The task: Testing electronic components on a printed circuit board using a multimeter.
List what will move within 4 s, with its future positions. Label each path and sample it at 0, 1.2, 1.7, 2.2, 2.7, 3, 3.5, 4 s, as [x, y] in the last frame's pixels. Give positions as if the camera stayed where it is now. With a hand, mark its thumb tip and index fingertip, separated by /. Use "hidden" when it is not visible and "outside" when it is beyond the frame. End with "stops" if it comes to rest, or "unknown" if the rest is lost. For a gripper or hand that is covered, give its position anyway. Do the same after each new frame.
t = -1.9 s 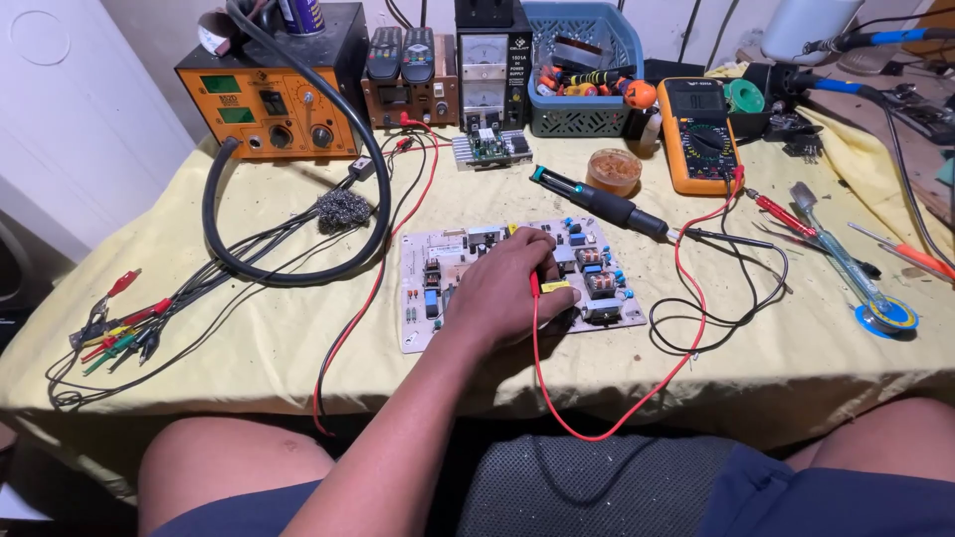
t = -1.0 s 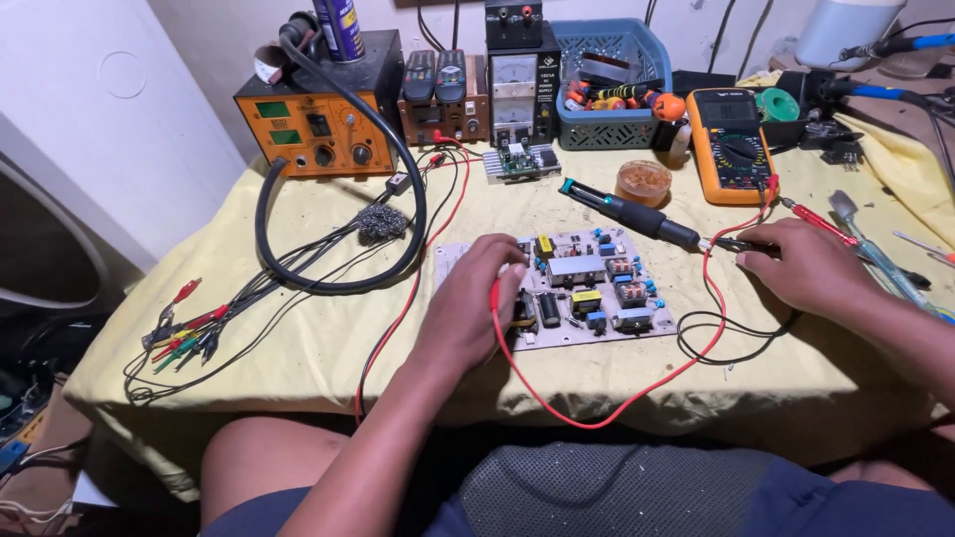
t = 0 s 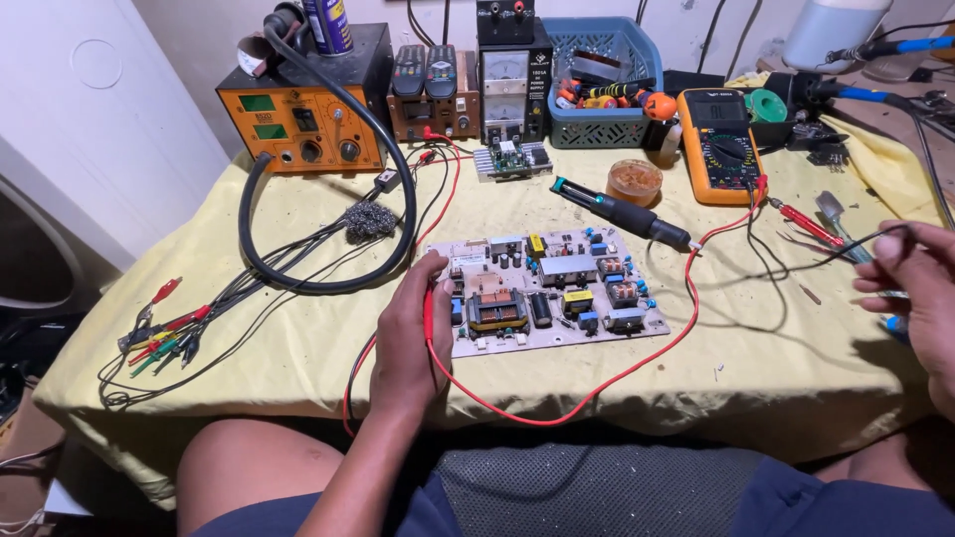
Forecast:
red multimeter probe: [428, 312] [426, 314] [427, 313] [428, 313] [407, 312] [412, 319] [415, 309] [458, 269]
black multimeter probe: [895, 234] [693, 280] [695, 286] [690, 286] [689, 286] [688, 287] [678, 282] [670, 270]
left hand: [443, 286]/[449, 263] [449, 281]/[456, 270] [451, 289]/[461, 283] [441, 290]/[455, 278] [415, 280]/[420, 264] [408, 273]/[414, 255] [424, 285]/[425, 269] [474, 268]/[475, 263]
right hand: [878, 243]/[876, 238] [689, 261]/[666, 264] [683, 261]/[660, 275] [683, 258]/[661, 272] [685, 261]/[667, 276] [683, 261]/[668, 276] [673, 268]/[668, 271] [671, 261]/[655, 257]

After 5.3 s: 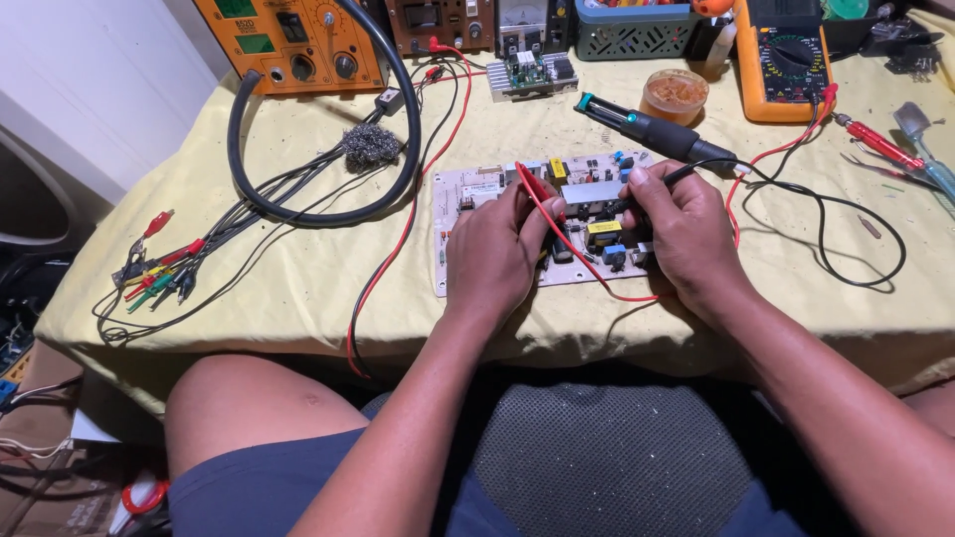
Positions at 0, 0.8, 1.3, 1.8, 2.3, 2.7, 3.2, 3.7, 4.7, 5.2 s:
red multimeter probe: [536, 186] [535, 186] [537, 185] [535, 185] [535, 183] [533, 184] [540, 187] [562, 171] [561, 154] [563, 157]
black multimeter probe: [664, 180] [663, 178] [665, 178] [663, 179] [664, 176] [667, 177] [659, 183] [660, 185] [636, 181] [628, 186]
left hand: [557, 199]/[552, 204] [555, 203]/[550, 206] [557, 202]/[550, 205] [557, 203]/[550, 204] [556, 201]/[549, 206] [559, 197]/[554, 199] [564, 198]/[560, 199] [580, 188]/[580, 196] stops
right hand: [635, 171]/[622, 198] [633, 170]/[627, 193] [636, 170]/[630, 193] [635, 171]/[627, 194] [636, 171]/[628, 193] [643, 162]/[632, 188] [655, 154]/[638, 183] [659, 153]/[642, 183] [610, 169]/[602, 189] [603, 178]/[594, 193]

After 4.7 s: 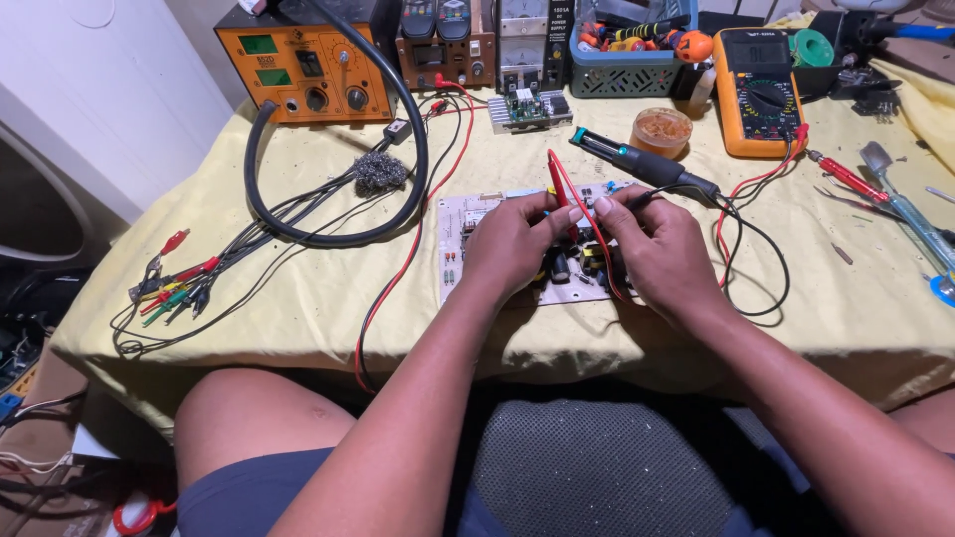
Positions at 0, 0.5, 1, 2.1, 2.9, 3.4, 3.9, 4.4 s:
red multimeter probe: [558, 182] [560, 184] [560, 185] [542, 171] [514, 193] stops
left hand: [577, 209]/[577, 219] [575, 209]/[576, 216] [576, 209]/[577, 216] [566, 192]/[566, 201] [529, 205]/[533, 226] stops
right hand: [603, 196]/[596, 214] [597, 204]/[588, 218] [601, 204]/[593, 212] [619, 184]/[605, 207] [612, 192]/[597, 216] stops

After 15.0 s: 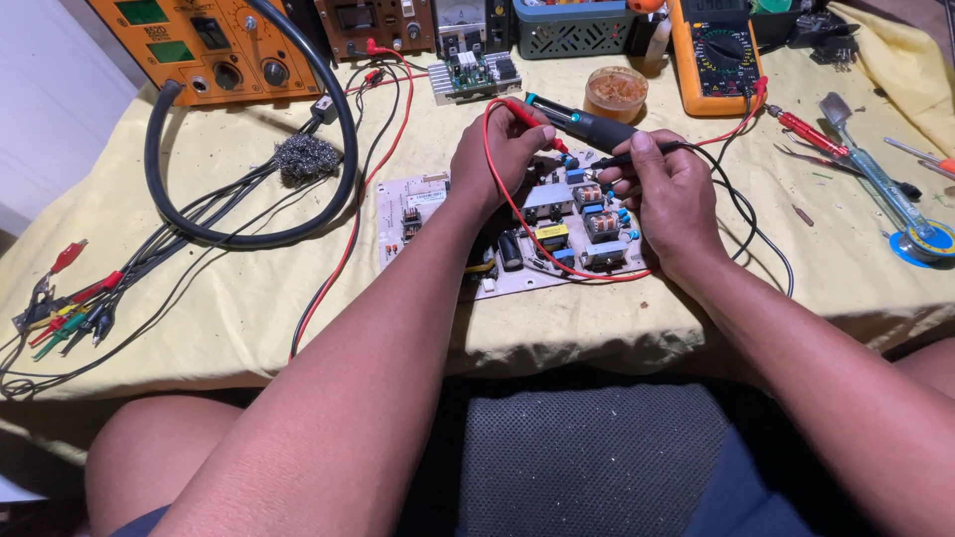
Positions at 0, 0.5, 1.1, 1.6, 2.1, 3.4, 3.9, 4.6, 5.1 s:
red multimeter probe: [534, 125] [535, 127] [537, 128] [471, 131] [411, 197] [362, 209] [394, 208] stops
black multimeter probe: [634, 155] [635, 157] [637, 157] [649, 152] [648, 156] [646, 158] [654, 162] [651, 168] [648, 167]
left hand: [550, 129]/[547, 134] [549, 135]/[550, 129] [550, 136]/[551, 130] [494, 133]/[490, 130] [420, 184]/[426, 172] [360, 189]/[388, 202] [400, 188]/[428, 206] [405, 188]/[435, 210] [398, 187]/[426, 193]
right hand: [638, 133]/[618, 153] [641, 133]/[617, 155] [643, 132]/[618, 154] [654, 131]/[630, 146] [656, 137]/[627, 149] [666, 131]/[630, 150] [667, 131]/[629, 159] [676, 122]/[627, 165] [672, 122]/[626, 166]

